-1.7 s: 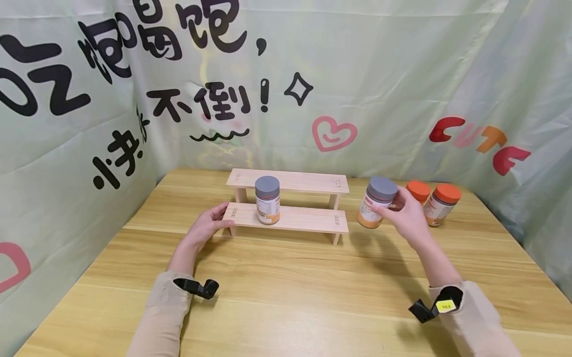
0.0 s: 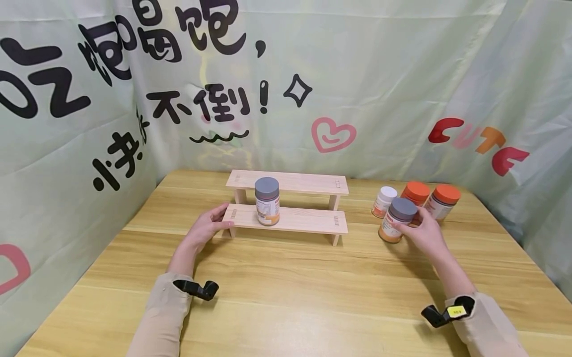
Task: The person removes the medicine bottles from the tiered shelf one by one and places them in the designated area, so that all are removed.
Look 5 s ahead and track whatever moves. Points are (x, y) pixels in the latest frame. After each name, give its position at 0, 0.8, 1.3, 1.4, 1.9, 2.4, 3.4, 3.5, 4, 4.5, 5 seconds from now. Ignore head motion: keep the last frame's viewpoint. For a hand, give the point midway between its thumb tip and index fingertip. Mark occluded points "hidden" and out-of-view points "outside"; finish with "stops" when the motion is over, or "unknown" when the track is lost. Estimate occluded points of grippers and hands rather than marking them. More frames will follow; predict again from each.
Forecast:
right hand: (407, 215) (414, 214) (421, 203) (421, 200) (398, 184) (361, 179) (295, 187) (291, 189) (277, 193) (271, 194) (272, 196)

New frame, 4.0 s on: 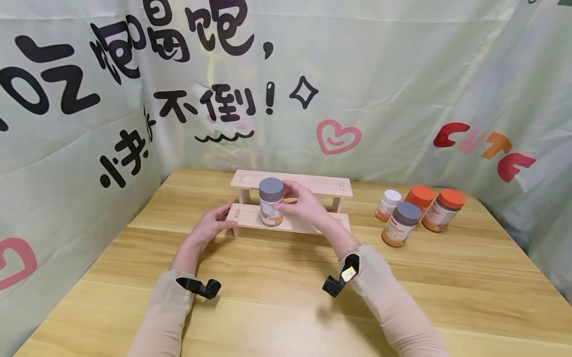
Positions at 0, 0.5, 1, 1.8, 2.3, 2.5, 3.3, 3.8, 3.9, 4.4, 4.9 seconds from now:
gray-lidded medicine bottle: (272, 202) (271, 202) (273, 203) (295, 204) (326, 201) (341, 198) (394, 191) (424, 189) (430, 189) (453, 198) (445, 214)
right hand: (281, 194) (276, 195) (277, 196) (299, 195) (333, 192) (349, 188) (406, 181) (437, 181) (444, 181) (466, 190) (460, 206)

